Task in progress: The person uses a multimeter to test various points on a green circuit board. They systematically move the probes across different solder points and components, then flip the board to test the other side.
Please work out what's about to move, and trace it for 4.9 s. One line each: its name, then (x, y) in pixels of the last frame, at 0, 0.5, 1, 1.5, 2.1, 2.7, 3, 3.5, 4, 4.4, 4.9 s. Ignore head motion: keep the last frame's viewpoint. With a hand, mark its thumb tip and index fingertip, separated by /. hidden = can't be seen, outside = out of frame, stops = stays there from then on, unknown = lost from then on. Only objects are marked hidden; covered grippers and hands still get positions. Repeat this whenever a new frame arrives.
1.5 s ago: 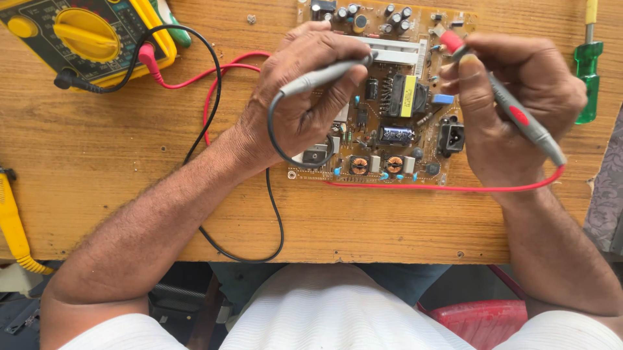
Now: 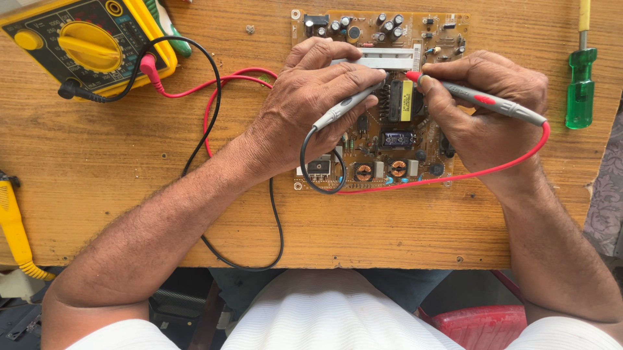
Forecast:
grey multimeter probe with red tip and lead: (476, 97) (471, 96) (471, 95) (472, 95) (472, 93) (475, 86) (481, 82) (481, 82) (477, 89) stops
grey multimeter probe with black lead: (346, 105) (347, 106) (347, 104) (350, 103) (350, 103) (360, 96) (366, 91) (365, 92) (349, 103) stops
left hand: (375, 104)/(380, 79) (375, 105)/(380, 80) (377, 105)/(382, 80) (379, 104)/(384, 79) (378, 105)/(383, 79) (382, 100)/(391, 69) (385, 98)/(390, 68) (385, 96)/(391, 67) (376, 103)/(381, 77) stops

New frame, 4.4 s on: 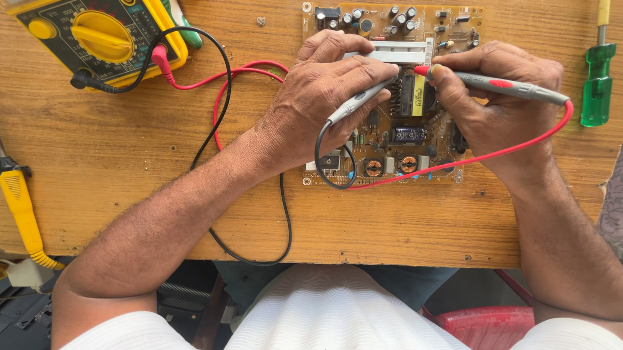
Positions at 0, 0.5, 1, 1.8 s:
grey multimeter probe with black lead: (360, 99) (361, 101) (362, 101) (376, 89)
left hand: (388, 100)/(394, 73) (390, 102)/(396, 76) (389, 102)/(396, 76) (396, 93)/(405, 63)

